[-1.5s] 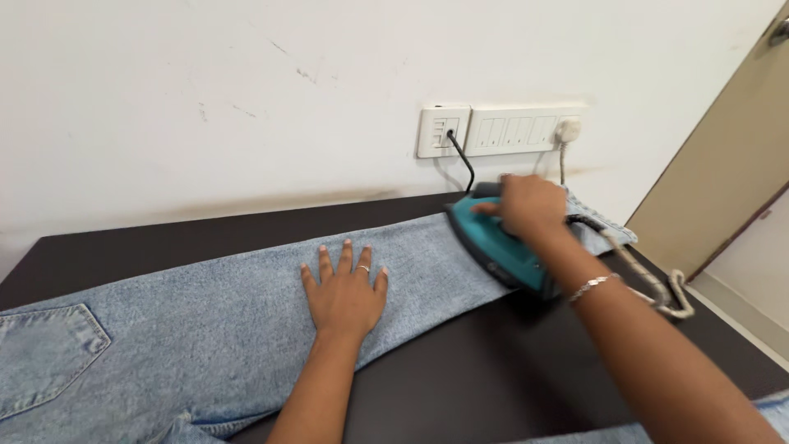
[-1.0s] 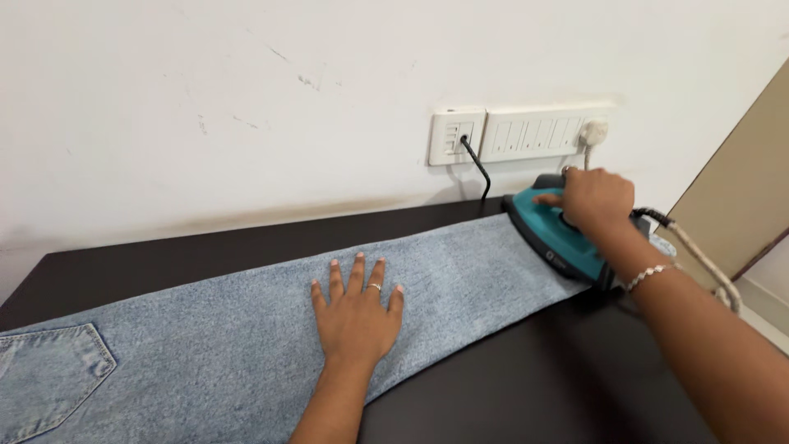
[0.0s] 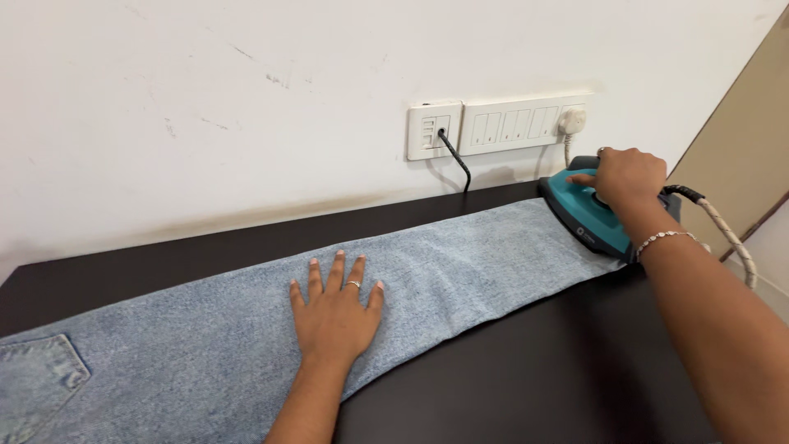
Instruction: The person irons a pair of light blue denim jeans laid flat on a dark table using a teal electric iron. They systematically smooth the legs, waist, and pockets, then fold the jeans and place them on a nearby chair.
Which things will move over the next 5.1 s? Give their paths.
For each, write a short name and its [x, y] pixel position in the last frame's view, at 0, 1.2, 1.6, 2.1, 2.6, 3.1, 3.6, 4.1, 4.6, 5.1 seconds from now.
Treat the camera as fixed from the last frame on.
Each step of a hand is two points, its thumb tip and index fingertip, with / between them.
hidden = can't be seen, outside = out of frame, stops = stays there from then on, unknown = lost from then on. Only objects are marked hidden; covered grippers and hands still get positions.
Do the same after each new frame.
teal electric iron: [595, 210] [539, 229] [506, 251] [509, 248] [540, 240] [572, 229] [573, 225] [486, 312] [481, 283] [468, 242]
left hand: [376, 288]/[358, 259] [386, 299]/[361, 266] [378, 306]/[347, 268] [354, 311]/[336, 274] [433, 278]/[402, 248] [433, 306]/[404, 263] [432, 309]/[404, 266] [351, 260]/[346, 246] [352, 260]/[348, 288] [349, 292]/[313, 268]
right hand: [562, 184]/[601, 170] [519, 207]/[549, 183] [468, 243]/[495, 194] [474, 238]/[501, 204] [518, 227]/[540, 194] [544, 209]/[571, 181] [536, 199]/[581, 191] [482, 290]/[495, 257] [455, 247]/[473, 220] [443, 211]/[464, 193]

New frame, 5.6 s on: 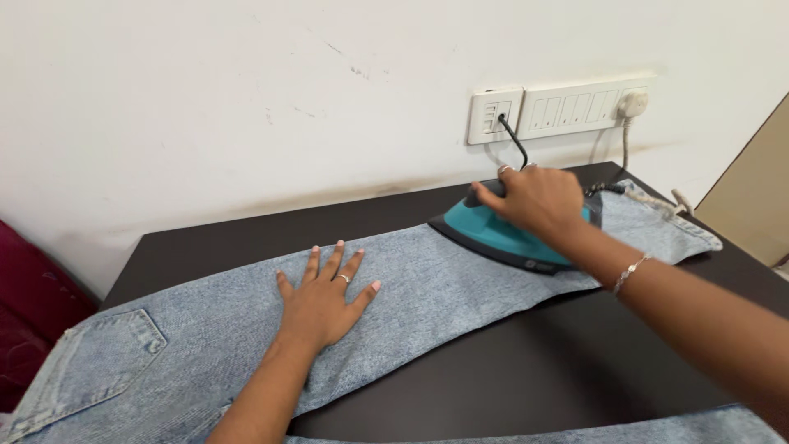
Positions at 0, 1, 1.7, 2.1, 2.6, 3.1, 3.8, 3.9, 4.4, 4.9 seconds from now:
teal electric iron: [505, 231] [503, 246] [477, 284] [467, 255] [453, 265] [441, 264] [423, 284] [418, 280] [402, 282] [408, 271]
left hand: [377, 285]/[358, 250] [349, 274]/[338, 250] [337, 291]/[324, 264] [315, 311]/[302, 276] [307, 345]/[299, 286] [306, 352]/[301, 286] [305, 352]/[293, 284] [304, 352]/[292, 284] [303, 341]/[291, 284] [300, 337]/[274, 287]
right hand: [475, 194]/[508, 187] [472, 209]/[502, 197] [457, 251]/[473, 225] [432, 226]/[458, 207] [421, 235]/[447, 212] [410, 237]/[435, 208] [390, 257]/[415, 226] [384, 251]/[409, 218] [360, 252]/[392, 225] [363, 223]/[411, 225]

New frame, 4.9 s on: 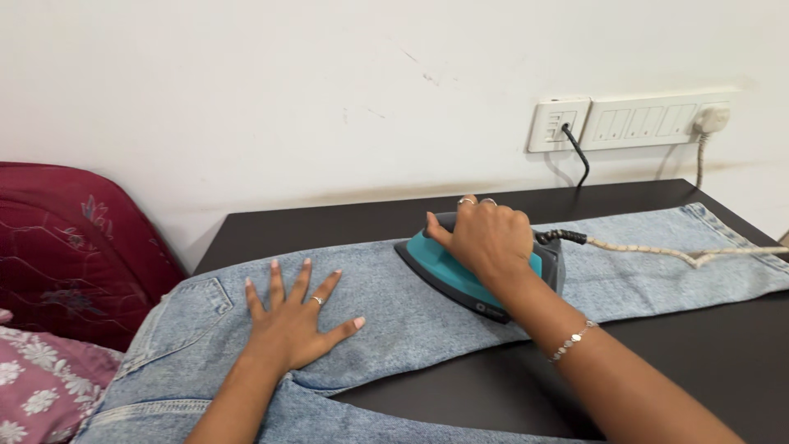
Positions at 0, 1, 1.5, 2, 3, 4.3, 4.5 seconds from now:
teal electric iron: [469, 271] [454, 283] [453, 301] [426, 276] [372, 278] [343, 248] [345, 242]
left hand: [361, 323]/[338, 276] [354, 338]/[335, 280] [351, 339]/[331, 279] [334, 332]/[322, 280] [288, 363]/[266, 289] [269, 281]/[249, 253] [271, 273]/[253, 247]
right hand: [428, 221]/[474, 227] [403, 234]/[455, 227] [421, 291]/[441, 245] [388, 267]/[417, 227] [327, 272]/[362, 228] [288, 230]/[332, 198] [292, 228]/[335, 197]

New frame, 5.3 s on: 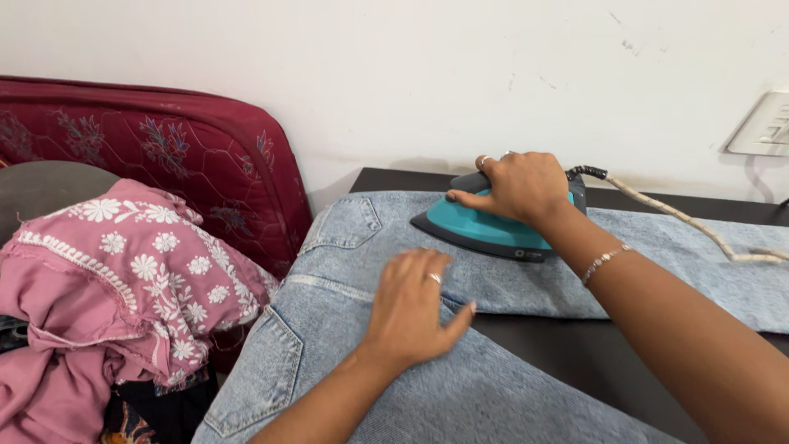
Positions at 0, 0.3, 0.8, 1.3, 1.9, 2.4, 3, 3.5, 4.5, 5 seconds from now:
teal electric iron: [496, 222] [495, 223] [492, 227] [499, 249] [510, 271] [505, 282] [459, 255] [445, 239] [462, 219] [450, 253]
left hand: [468, 304]/[441, 253] [469, 330]/[455, 261] [456, 352]/[462, 319] [454, 346]/[445, 339] [450, 347]/[429, 348] [368, 264]/[356, 255] [346, 275]/[304, 247] [343, 282]/[305, 244] [342, 282]/[314, 245] [331, 273]/[316, 243]
right hand: [450, 201]/[489, 175] [455, 207]/[486, 174] [457, 215]/[478, 176] [462, 238]/[481, 197] [474, 261]/[494, 216] [478, 273]/[492, 227] [418, 243]/[450, 203] [399, 225]/[439, 196] [414, 192]/[461, 178] [408, 242]/[432, 197]

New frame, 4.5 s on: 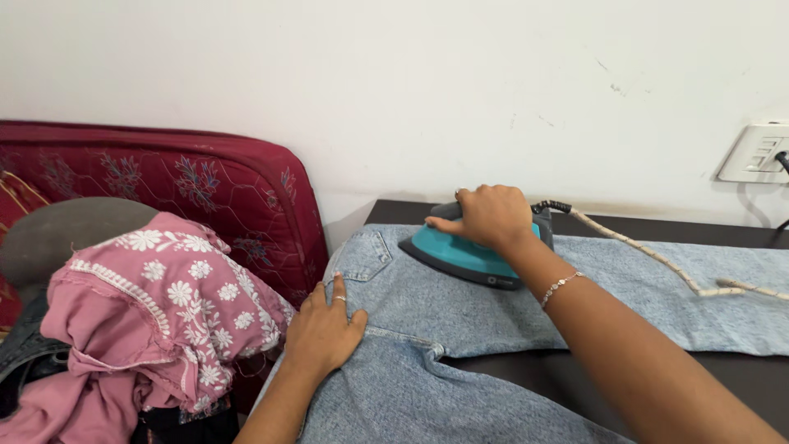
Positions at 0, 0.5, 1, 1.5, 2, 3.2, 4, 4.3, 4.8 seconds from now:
teal electric iron: [475, 250] [465, 284] [565, 317] outside outside outside outside outside outside
light blue denim jeans: [450, 318] [450, 318] [450, 318] [450, 318] [450, 318] [450, 318] [684, 309] [682, 294] [659, 293]
left hand: [361, 312]/[333, 275] [349, 302]/[334, 273] [366, 299]/[346, 274] [545, 288]/[501, 260] [538, 294]/[505, 263] [711, 325]/[644, 280] outside/[782, 301] outside/[778, 276] outside/[762, 263]
right hand: [429, 224]/[472, 211] [425, 273]/[446, 229] [530, 305]/[538, 254] [788, 297]/outside [749, 239]/outside outside outside outside outside

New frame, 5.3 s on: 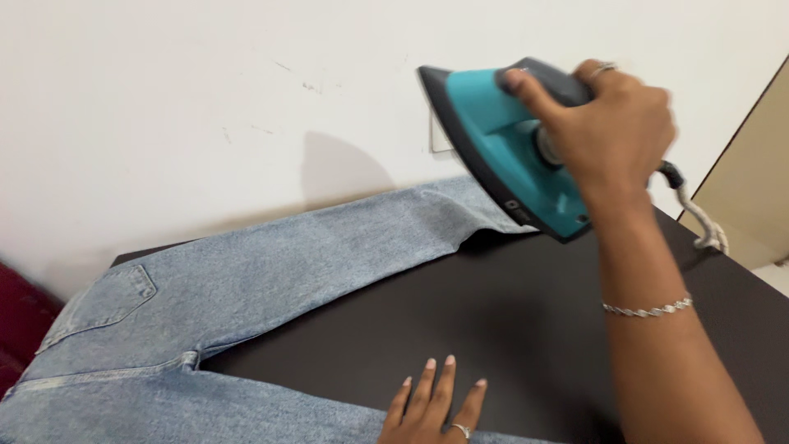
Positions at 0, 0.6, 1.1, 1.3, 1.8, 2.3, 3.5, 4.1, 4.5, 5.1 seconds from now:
teal electric iron: [518, 148] [496, 142] [447, 165] [460, 164] [497, 181] [494, 184] [320, 247] [285, 264] [289, 269] [292, 266]
light blue denim jeans: [234, 296] [269, 306] [328, 308] [324, 312] [330, 305] [384, 290] [382, 322] [376, 327] stops
left hand: [490, 418]/[483, 378] [563, 380]/[530, 311] [597, 282]/[535, 237] [463, 264]/[420, 211] [529, 256]/[495, 214] [589, 210]/[553, 177] [525, 420]/[556, 389] [219, 321]/[206, 304] [194, 327]/[188, 303] [164, 302]/[137, 284]
right hand: [502, 80]/[573, 80] [476, 84]/[540, 56] [417, 122]/[474, 102] [425, 110]/[486, 86] [480, 124]/[542, 107] [478, 135]/[534, 114] [274, 235]/[318, 191] [247, 268]/[275, 221] [248, 273]/[277, 225] [249, 266]/[284, 229]

